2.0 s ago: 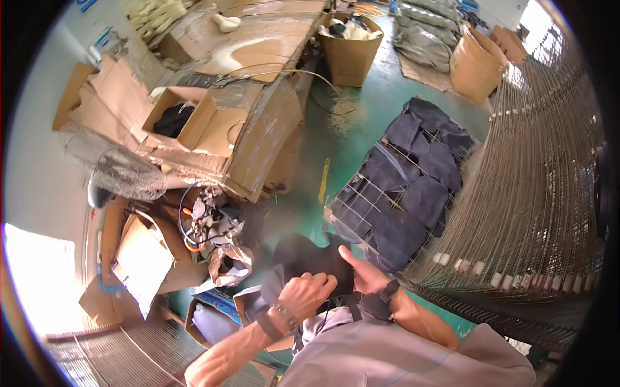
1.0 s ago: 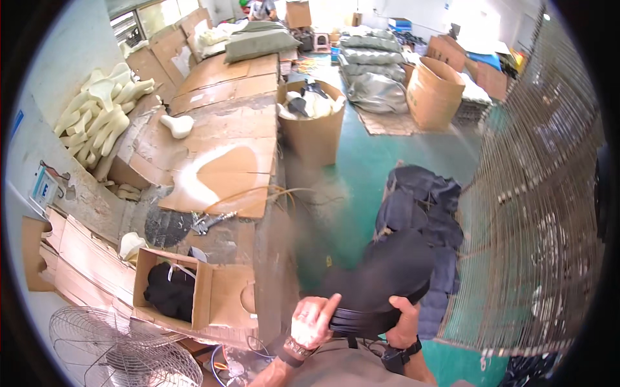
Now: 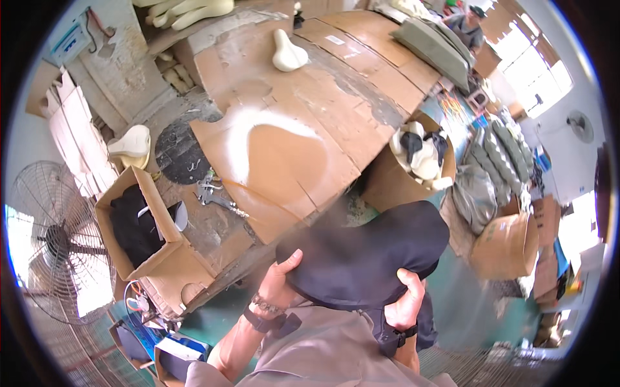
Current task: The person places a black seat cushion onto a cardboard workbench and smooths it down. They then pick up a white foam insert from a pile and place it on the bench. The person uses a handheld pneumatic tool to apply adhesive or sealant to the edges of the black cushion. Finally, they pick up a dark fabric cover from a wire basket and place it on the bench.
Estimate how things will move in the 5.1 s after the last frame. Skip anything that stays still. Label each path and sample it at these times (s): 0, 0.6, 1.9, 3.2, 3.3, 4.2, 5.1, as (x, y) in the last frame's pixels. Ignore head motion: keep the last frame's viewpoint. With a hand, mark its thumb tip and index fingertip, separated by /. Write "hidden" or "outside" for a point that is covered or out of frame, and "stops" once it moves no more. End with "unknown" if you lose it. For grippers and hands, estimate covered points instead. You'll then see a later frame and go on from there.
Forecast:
stack of black seat covers: (360, 256) (300, 92) (282, 160) (288, 158) stops
white foam saddle: (288, 53) (288, 53) (288, 53) (288, 53) (288, 53) (280, 69) (427, 144)
left hand: (297, 253)/(309, 249) (234, 124)/(229, 117) (259, 195)/(249, 199) (301, 144)/(291, 134) (290, 132)/(277, 123) (279, 136)/(264, 131) (258, 130)/(242, 130)
right hand: (403, 274)/(409, 249) (354, 108)/(341, 96) (326, 177)/(329, 171) (366, 170)/(363, 166) (360, 146)/(356, 144) (269, 61)/(280, 55) (404, 134)/(414, 118)

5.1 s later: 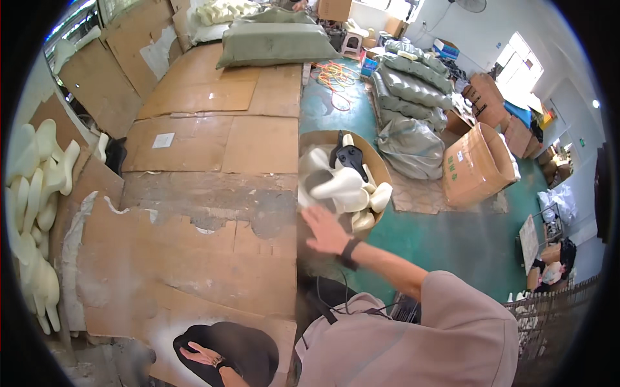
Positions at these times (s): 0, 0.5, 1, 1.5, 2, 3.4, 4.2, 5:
large open cardboard box: (479, 166) (479, 166) (479, 166) (479, 166) (479, 166) (489, 154) (480, 166) (449, 196)
left hand: (186, 343)/(177, 347) (184, 349)/(176, 351) (232, 327)/(229, 326) (246, 320)/(243, 325) (319, 299)/(315, 298) (399, 207)/(400, 209) (401, 274)/(395, 277) (367, 315)/(364, 314)
right hand: (309, 241)/(306, 211) (286, 288)/(287, 284) (358, 274)/(365, 270) (366, 262)/(363, 257) (386, 250)/(386, 251) (486, 177)/(492, 171) (469, 192)/(471, 193) (421, 214)/(424, 215)

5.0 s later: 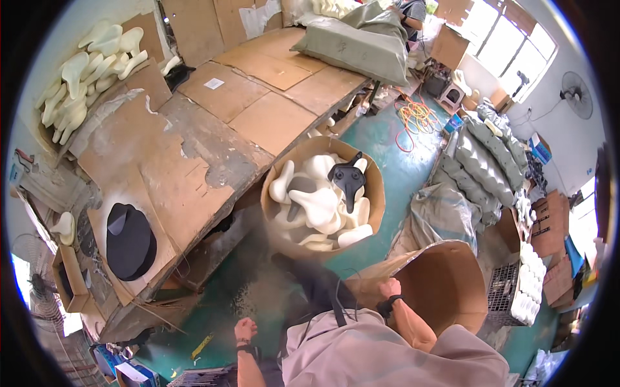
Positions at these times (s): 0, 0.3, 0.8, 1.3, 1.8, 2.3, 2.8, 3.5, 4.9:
large open cardboard box: (428, 288) (421, 290) (382, 249) (367, 258) (279, 246) hidden hidden hidden (231, 236)
left hand: (250, 321)/(251, 319) (252, 337)/(253, 336) (216, 282)/(216, 280) (184, 250)/(184, 247) (119, 211)/(120, 208) (64, 147)/(62, 147) (70, 113)/(64, 132) (72, 125)/(68, 130) (91, 121)/(90, 119)
right hand: (379, 283)/(384, 286) (384, 287)/(389, 289) (344, 266)/(353, 266) (350, 289)/(360, 289) (278, 243)/(286, 251) (196, 104)/(199, 111) (81, 92)/(91, 84) (80, 96)/(89, 86) (196, 76)/(203, 75)

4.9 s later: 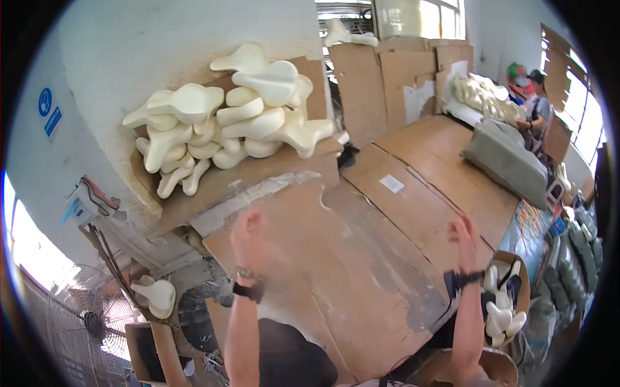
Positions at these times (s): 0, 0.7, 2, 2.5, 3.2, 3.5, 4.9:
bunch of white foam saddles: (262, 116) (253, 124) (296, 197) (412, 321) outside stops
white foam saddle: hidden hidden hidden hidden (429, 365) (422, 356) (370, 279)
white foam saddle: hidden hidden hidden (236, 330) (236, 330) (236, 330) (263, 320)
white foam saddle: hidden hidden hidden hidden (240, 360) (240, 360) (229, 335)
left hand: (266, 221)/(260, 212) (243, 147)/(218, 143) (264, 223)/(246, 212) (389, 352)/(382, 329) (393, 368)/(392, 352) (256, 374)/(234, 369) (267, 355)/(243, 341)
right hand: (458, 222)/(457, 217) (297, 137)/(306, 134) (357, 243)/(358, 231) (434, 368)/(436, 361) outside (429, 349)/(442, 334) (377, 269)/(376, 266)

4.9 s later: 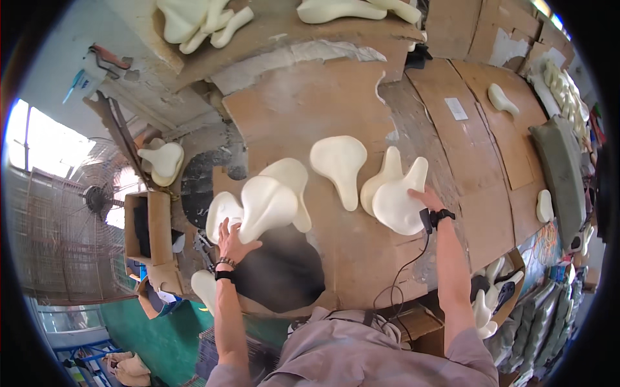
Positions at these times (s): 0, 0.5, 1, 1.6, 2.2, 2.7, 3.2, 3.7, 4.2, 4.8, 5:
white foam saddle: (401, 201) (392, 186) (340, 174) (359, 179) (360, 194) (445, 311) hidden hidden hidden hidden hidden
white foam saddle: (382, 184) (380, 179) (327, 162) (329, 157) (331, 158) (428, 222) hidden hidden hidden hidden hidden
white foam saddle: (339, 164) (339, 164) (330, 144) hidden hidden (459, 223) hidden hidden hidden hidden hidden
white foam saddle: (290, 184) (290, 184) (290, 184) hidden hidden (405, 196) hidden hidden hidden hidden hidden
white foam saddle: (265, 205) (227, 203) (219, 199) (260, 158) (248, 166) (324, 150) hidden hidden hidden hidden hidden
white foam saddle: (225, 215) (255, 224) (246, 225) (287, 201) (279, 193) (347, 237) hidden hidden hidden hidden hidden
pair of white foam saddles: (354, 10) (354, 10) (354, 10) (354, 10) (354, 10) (354, 10) (354, 10) (354, 10) (354, 10) (360, 4) (386, 30)
left hand: (258, 246)/(238, 224) (237, 242)/(221, 229) (227, 232)/(222, 227) (264, 189)/(265, 185) (267, 196)/(267, 194) (324, 230)/(322, 199) (393, 381)/(417, 371) (341, 220)/(336, 204) (282, 219)/(268, 209) (278, 216)/(266, 208) (276, 216)/(265, 209)
right hand: (407, 190)/(407, 186) (412, 194)/(409, 185) (349, 175)/(345, 174) (352, 176)/(345, 174) (351, 191)/(346, 182) (420, 285)/(426, 264) (367, 376)/(371, 375) (470, 315)/(472, 311) (426, 33)/(429, 7) (372, 20)/(371, 6) (401, 57)/(405, 40)

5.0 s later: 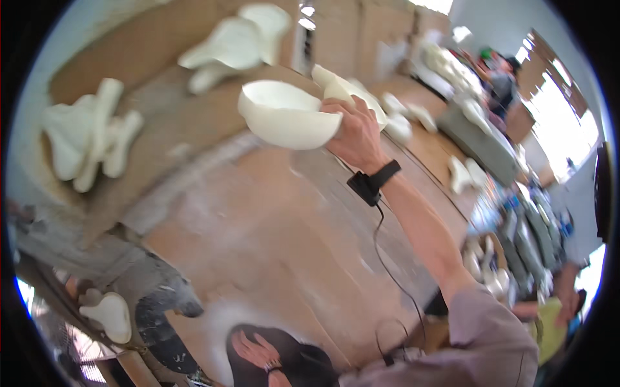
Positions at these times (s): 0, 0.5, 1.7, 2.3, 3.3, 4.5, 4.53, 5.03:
pair of white foam saddles: (310, 111) (460, 349) hidden hidden hidden hidden hidden hidden
pair of white foam saddles: (223, 50) (223, 50) (236, 50) (465, 179) hidden hidden hidden hidden
white foam saddle: (265, 24) (265, 24) (265, 24) (265, 24) (265, 24) (242, 84) (251, 98) (483, 321)
left hand: (257, 334)/(242, 332) (255, 334)/(241, 331) (262, 337)/(245, 333) (270, 332)/(255, 326) (260, 337)/(245, 334) (260, 335)/(244, 331) stops
right hand: (330, 136)/(331, 115) (459, 360)/(473, 349) (221, 74)/(217, 68) (464, 207)/(470, 179) (292, 62)/(293, 56) (309, 118)/(303, 119) (327, 145)/(322, 146) (502, 336)/(501, 336)

